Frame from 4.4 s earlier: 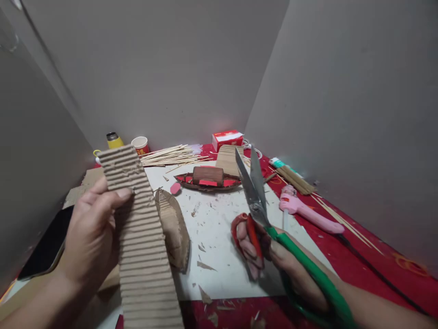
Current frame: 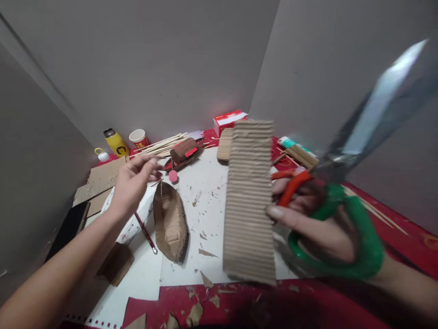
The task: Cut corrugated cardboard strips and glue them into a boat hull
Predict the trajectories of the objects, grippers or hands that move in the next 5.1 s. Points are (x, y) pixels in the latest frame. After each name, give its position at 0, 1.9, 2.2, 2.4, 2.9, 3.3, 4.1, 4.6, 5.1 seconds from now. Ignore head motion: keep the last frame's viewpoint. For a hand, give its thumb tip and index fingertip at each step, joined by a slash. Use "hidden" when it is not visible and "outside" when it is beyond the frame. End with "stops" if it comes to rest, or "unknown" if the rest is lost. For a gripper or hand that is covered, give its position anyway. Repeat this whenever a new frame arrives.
long corrugated cardboard strip: (249, 201) (215, 246) (198, 248) (125, 258) (215, 297) (246, 213) (246, 206) (241, 212) (249, 213)
scissors with green and orange handles: (328, 174) (272, 209) (258, 203) (252, 200) (239, 195) stops
unfinished cardboard boat hull: (170, 221) (170, 221) (170, 221) (170, 221) (170, 221) (167, 222) (143, 172) stops
left hand: (160, 160)/(163, 160) (214, 195)/(215, 192) (169, 183)/(184, 189) (98, 189)/(113, 189) (185, 250)/(197, 246) (152, 201)/(150, 198) (136, 167)/(134, 166) (149, 207)/(147, 201) (149, 204)/(149, 198)
right hand: (259, 211)/(265, 199) (265, 232)/(245, 233) unknown

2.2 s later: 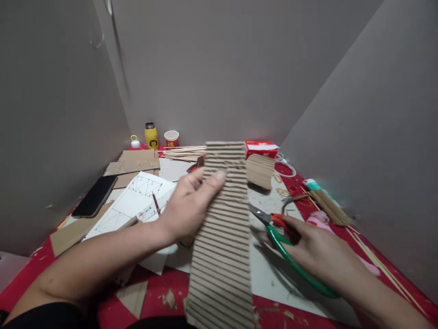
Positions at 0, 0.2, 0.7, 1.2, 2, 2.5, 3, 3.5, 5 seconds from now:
long corrugated cardboard strip: (223, 233) (156, 222) (228, 275) (267, 223) (264, 221) (258, 225) (268, 226) (230, 249) (201, 308)
scissors with green and orange handles: (272, 226) (265, 223) (255, 217) stops
unfinished cardboard boat hull: (185, 207) (185, 207) (185, 207) (184, 212) (169, 164) stops
clear plastic ruler: (144, 214) (144, 214) (144, 214) (144, 214) (144, 214) (144, 214) (158, 203) (161, 150) (279, 317)
left hand: (226, 172)/(231, 182) (169, 160)/(173, 165) (229, 222)/(229, 227) (179, 189)/(175, 187) (166, 158)/(163, 157) (169, 195)/(168, 190) (171, 192)/(170, 188) (164, 153)/(161, 155) outside

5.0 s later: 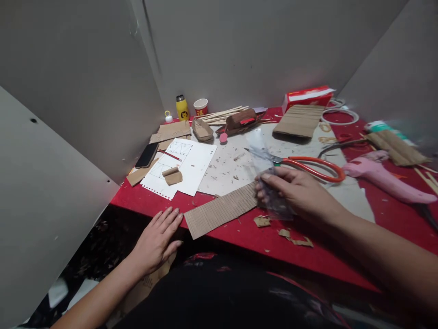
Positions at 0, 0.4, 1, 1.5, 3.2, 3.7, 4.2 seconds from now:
long corrugated cardboard strip: (222, 209) (222, 209) (222, 209) (222, 209) (119, 162) (170, 163) (169, 166)
clear plastic ruler: (269, 181) (253, 161) (258, 150) (284, 131) (289, 245) (254, 129) (261, 122)
left hand: (179, 239)/(184, 215) (143, 227)/(143, 231) (163, 169)/(165, 168) (165, 194)/(163, 188) (130, 174)/(110, 151) (171, 163)/(162, 147) (171, 164)/(158, 145)
right hand: (255, 176)/(259, 182) (248, 180)/(253, 188) (251, 178)/(255, 186) (258, 165)/(257, 173) (283, 226)/(272, 225) (242, 156)/(244, 162) (248, 159)/(247, 171)

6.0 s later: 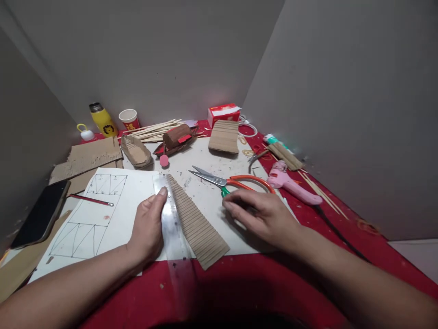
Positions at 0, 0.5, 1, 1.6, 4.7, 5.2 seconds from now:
long corrugated cardboard strip: (194, 224) (195, 221) (194, 223) (193, 227) (194, 238) (194, 238)
scissors with green and orange handles: (227, 184) (226, 183) (241, 175) stops
clear plastic ruler: (174, 238) (195, 232) (197, 233) (233, 184) (192, 225) (194, 234)
red and black pencil: (92, 200) (92, 200) (92, 200) (92, 200) (92, 200) (109, 206)
left hand: (169, 189)/(175, 206) (177, 196)/(175, 200) (186, 198)/(184, 203) (186, 207)/(173, 176) unknown
right hand: (226, 204)/(224, 208) (242, 198)/(232, 181) (249, 184)/(247, 169) (232, 188)/(239, 196) (212, 240)/(200, 230) (210, 242)/(199, 240)

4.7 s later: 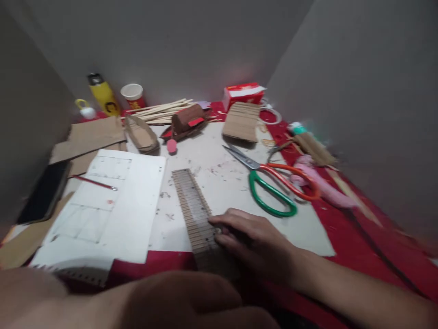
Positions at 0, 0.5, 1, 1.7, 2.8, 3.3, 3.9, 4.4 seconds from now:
clear plastic ruler: (200, 218) (201, 227) (210, 233) stops
red and black pencil: (94, 183) (109, 190) (141, 201) (366, 195) (324, 189) (319, 195) (385, 258) (358, 240)
right hand: (221, 236)/(208, 224) (219, 237)/(206, 234) (229, 232)/(217, 217) (331, 172)/(263, 182) (303, 174)/(273, 178) (292, 175)/(260, 186) (302, 217)/(273, 206) (288, 204)/(268, 198)

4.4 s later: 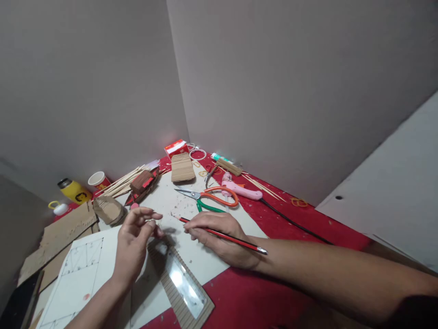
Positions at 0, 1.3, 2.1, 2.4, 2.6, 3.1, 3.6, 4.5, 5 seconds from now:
long corrugated cardboard strip: (178, 281) (178, 281) (177, 270) (186, 278) (197, 292) (197, 275) (196, 271) (189, 267) (191, 273)
clear plastic ruler: (181, 277) (181, 277) (178, 267) (187, 274) (199, 287) (200, 272) (197, 268) (187, 263) (192, 269)
red and black pencil: (222, 236) (245, 270) (204, 245) (199, 242) (198, 241) (210, 235) (208, 235) (213, 242) (213, 242)
left hand: (155, 218)/(152, 214) outside (155, 242)/(144, 233) (159, 241)/(145, 238) (168, 242)/(153, 240) (176, 234)/(177, 242) (172, 233)/(177, 232) (166, 230)/(171, 237) (168, 233)/(173, 235)
right hand: (190, 231)/(182, 231) (199, 264)/(204, 270) (181, 248)/(179, 239) (181, 252)/(175, 236) (181, 253)/(174, 233) (181, 246)/(178, 238) (181, 246)/(184, 237) (182, 253)/(188, 253) (180, 247)/(186, 251)

